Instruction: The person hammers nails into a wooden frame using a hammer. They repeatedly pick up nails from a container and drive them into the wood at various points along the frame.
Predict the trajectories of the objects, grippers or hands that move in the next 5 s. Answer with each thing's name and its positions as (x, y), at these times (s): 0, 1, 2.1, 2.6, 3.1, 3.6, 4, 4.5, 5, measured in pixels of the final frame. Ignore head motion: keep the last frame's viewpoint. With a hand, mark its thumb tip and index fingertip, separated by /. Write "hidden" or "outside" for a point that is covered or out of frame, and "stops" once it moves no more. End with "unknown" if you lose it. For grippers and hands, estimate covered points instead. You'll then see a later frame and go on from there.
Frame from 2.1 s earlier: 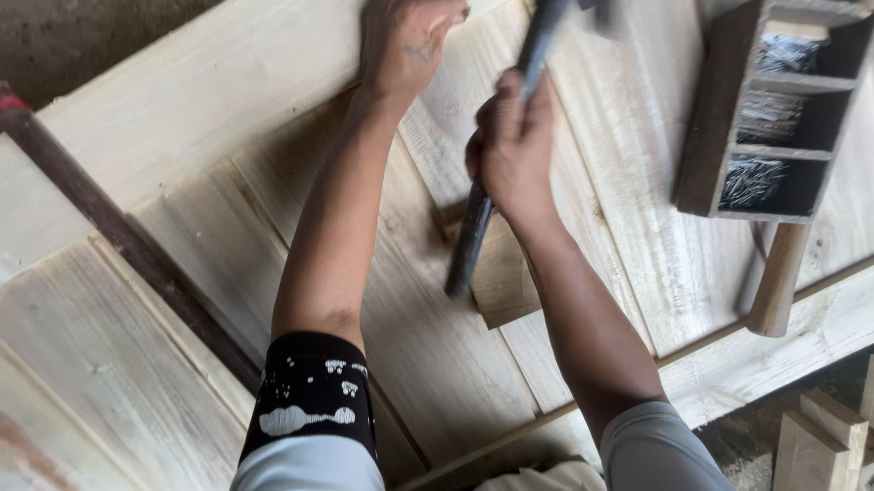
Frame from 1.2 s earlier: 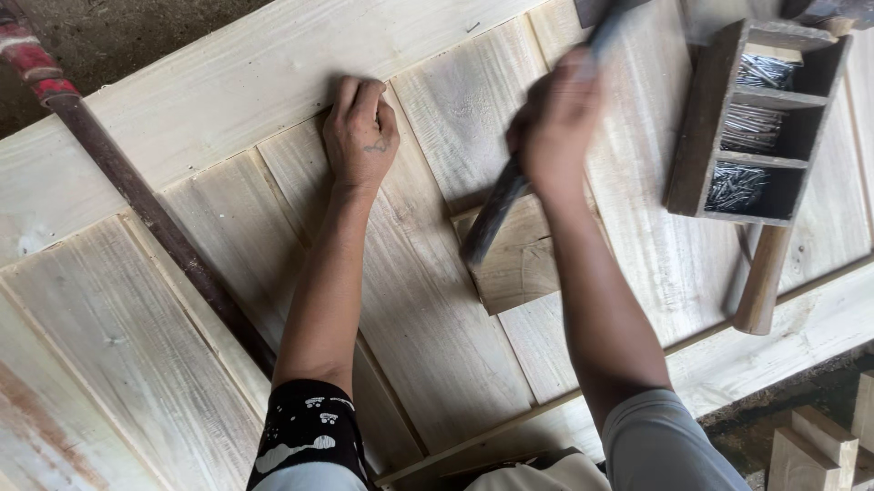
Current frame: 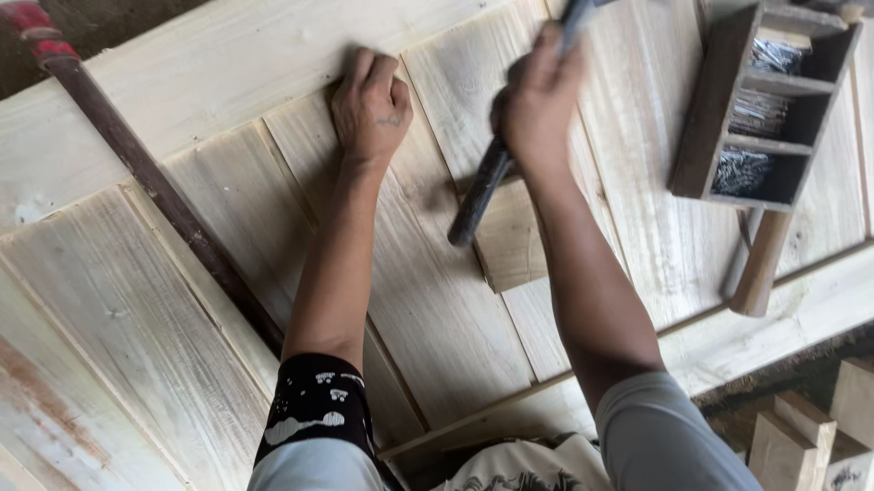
black claw hammer: (546, 68) (594, 131) (871, 391) (774, 411) (772, 391) outside (821, 333) (829, 332) (750, 378)
dark metal nail punch: hidden hidden (581, 305) (645, 280) (668, 284) (670, 284) (673, 281) (669, 271) (587, 294)
left hand: (388, 81)/(391, 72) (399, 100)/(406, 89) (588, 305)/(594, 295) (640, 295)/(648, 286) (659, 292)/(665, 286) (661, 291)/(671, 284) (662, 288)/(675, 279) (659, 282)/(668, 278) (585, 307)/(587, 299)
right hand: (523, 36)/(512, 47) (580, 144)/(572, 167) (830, 412)/(821, 411) (756, 414)/(749, 424) (765, 397)/(752, 401) outside (814, 353)/(801, 360) (820, 352)/(803, 355) (746, 397)/(741, 404)

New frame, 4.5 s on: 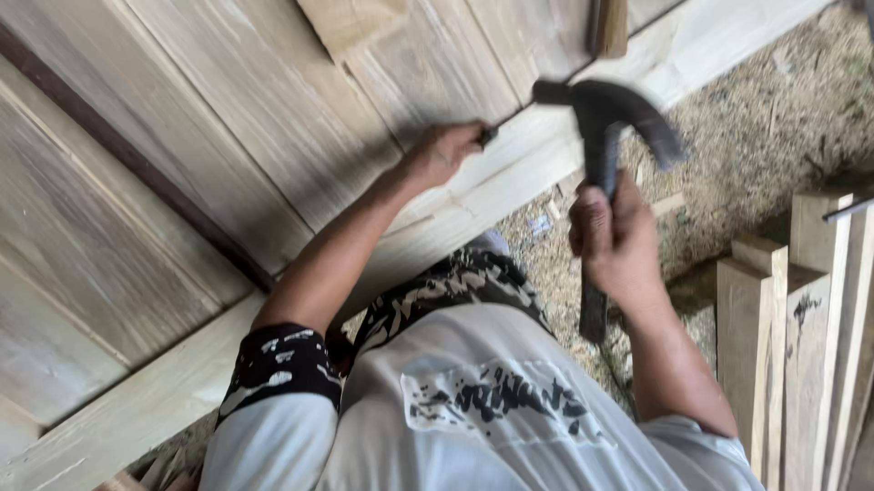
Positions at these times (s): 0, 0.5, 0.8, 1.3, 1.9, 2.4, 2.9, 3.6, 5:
black claw hammer: (601, 164) (551, 237) (512, 235) (525, 228) (500, 209) (445, 102) (207, 47) (96, 7) outside
dark metal nail punch: (486, 135) (393, 191) (394, 199) (398, 199) (396, 186) (217, 150) outside outside outside
left hand: (479, 151)/(488, 144) (393, 205)/(396, 195) (395, 209)/(398, 198) (397, 209)/(404, 194) (392, 192)/(398, 177) (235, 166)/(237, 155) outside outside outside
right hand: (587, 192)/(584, 199) (544, 259)/(550, 266) (509, 256)/(520, 255) (514, 257)/(513, 258) (481, 231)/(475, 225) (440, 152)/(450, 159) (200, 80)/(229, 90) (96, 53)/(129, 59) outside

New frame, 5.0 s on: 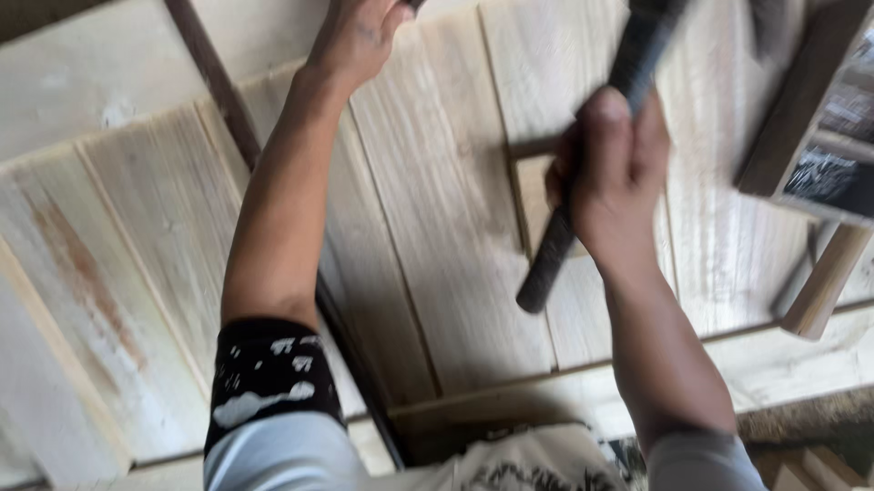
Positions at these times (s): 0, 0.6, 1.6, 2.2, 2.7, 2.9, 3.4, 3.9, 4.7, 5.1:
black claw hammer: (625, 95) (684, 141) (629, 81) (704, 359) (601, 428) (629, 423) outside outside outside outside
dark metal nail punch: (412, 4) (478, 11) (485, 2) (424, 106) (487, 248) (494, 244) hidden hidden hidden (551, 210)
left hand: (404, 5)/outside (494, 8)/(486, 5) (484, 16)/(489, 3) (462, 131)/(464, 117) (522, 291)/(511, 278) (537, 287)/(526, 270) (816, 179)/(820, 173) (795, 156)/(795, 155) outside (852, 355)/(839, 364)
right hand: (610, 103)/(590, 138) (666, 160)/(641, 178) (624, 68)/(604, 80) (673, 379)/(668, 390) (596, 464)/(603, 450) (625, 468)/(633, 455) outside outside outside outside

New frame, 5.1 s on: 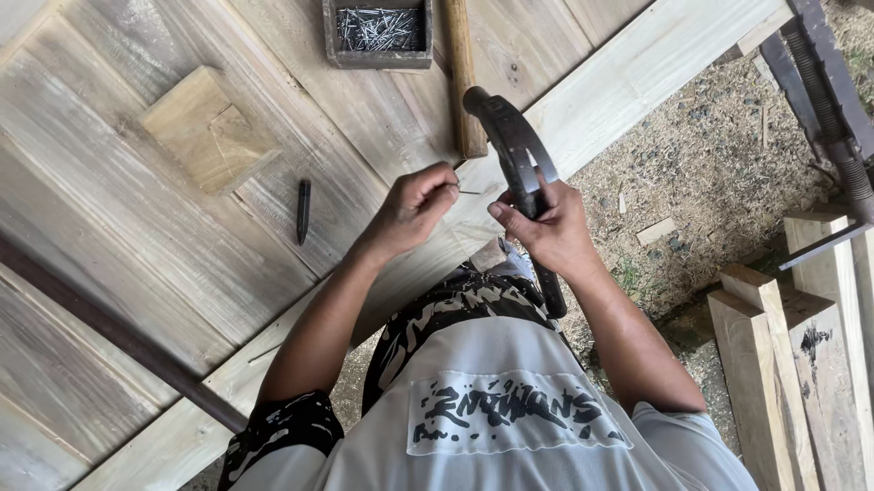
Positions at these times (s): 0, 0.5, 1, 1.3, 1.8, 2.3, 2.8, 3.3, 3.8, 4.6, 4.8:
black claw hammer: (526, 184) (533, 211) (574, 238) (595, 239) (541, 215) (564, 220) (561, 203) (547, 183) (559, 173) (567, 129) (527, 157)
wooden-handled hammer: (460, 65) (460, 65) (517, 30) (657, 12) stops
small steel nail: (468, 192) (499, 232) (534, 265) (526, 254) (511, 236) (475, 125) (475, 118) (480, 118) (483, 114) (483, 119) (484, 122)
left hand: (455, 190)/(449, 204) (461, 216)/(471, 213) (534, 191)/(552, 158) (513, 236)/(517, 233) (499, 208)/(503, 210) (471, 124)/(467, 120) (472, 117)/(468, 111) (481, 116)/(476, 111) (483, 111)/(478, 106) (480, 119)/(481, 110) (480, 123)/(482, 115)
right hand: (494, 210)/(506, 207) (514, 237)/(519, 228) (543, 267)/(552, 263) (560, 261)/(569, 258) (521, 233)/(527, 233) (540, 229)/(547, 238) (535, 215)/(542, 226) (538, 191)/(541, 207) (550, 182)/(550, 196) (551, 148)/(557, 156) (518, 160)/(528, 175)

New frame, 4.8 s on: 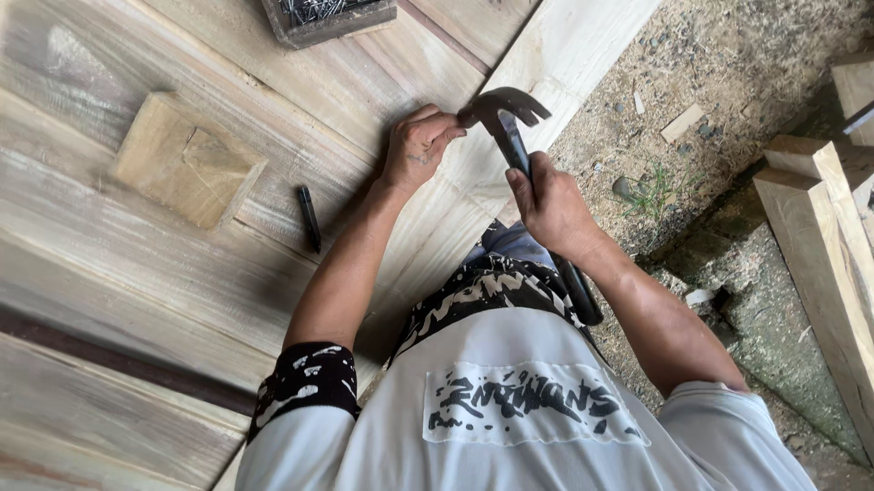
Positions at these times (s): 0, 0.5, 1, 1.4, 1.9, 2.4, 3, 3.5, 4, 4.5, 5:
black claw hammer: (519, 164) (525, 136) (547, 109) (523, 122) (555, 103) (531, 119) (455, 190) (576, 212) (592, 178) (591, 162) (596, 165)
small steel nail: hidden hidden hidden hidden hidden hidden (316, 193) (425, 114) (438, 128) (442, 105) (496, 39)
left hand: (459, 131)/(458, 123) (458, 118)/(455, 114) (421, 128)/(420, 127) (414, 128)/(414, 127) (398, 137)/(408, 130) (389, 130)/(400, 113) (318, 200)/(315, 188) (427, 121)/(428, 108) (441, 138)/(449, 125) (446, 110)/(445, 89) (490, 43)/(495, 36)
right hand: (510, 171)/(525, 181) (519, 156)/(529, 164) (536, 141)/(555, 151) (519, 149)/(530, 153) (536, 156)/(544, 153) (512, 147)/(521, 143) (468, 219)/(481, 207) (566, 233)/(573, 239) (581, 199)/(584, 206) (584, 183)/(593, 192) (586, 186)/(590, 184)

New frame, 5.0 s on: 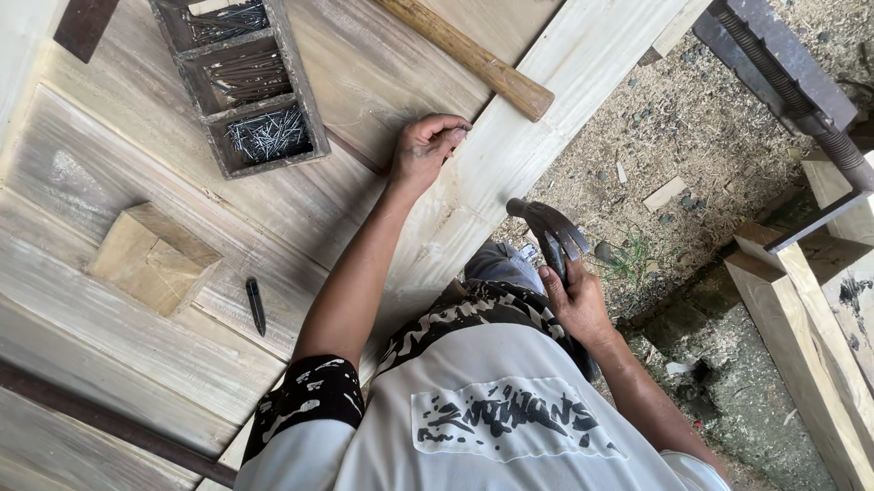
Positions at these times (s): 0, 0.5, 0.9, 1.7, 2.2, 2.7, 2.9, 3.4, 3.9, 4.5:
black claw hammer: (554, 250) (558, 235) (566, 199) (531, 170) (548, 153) (577, 127) (542, 166) (547, 162) (547, 140) (597, 114)
small steel nail: (468, 128) (475, 121) (480, 122) (480, 125) (485, 125) (489, 123) (485, 127) (484, 130) hidden hidden
left hand: (462, 132)/(468, 126) (471, 123)/(474, 120) (474, 124)/(479, 121) (478, 126)/(480, 123) (474, 129)/(481, 122) (481, 126)/(485, 118) (481, 127)/(482, 121) (475, 130)/(484, 124) (444, 163)/(447, 154) (431, 167)/(441, 154)
right hand: (543, 269)/(550, 265) (545, 250)/(553, 258) (553, 217)/(561, 230) (524, 184)/(538, 186) (538, 174)/(549, 179) (554, 167)/(562, 174) (535, 177)/(547, 189) (539, 171)/(551, 179) (540, 153)/(551, 150) (554, 160)/(564, 156)

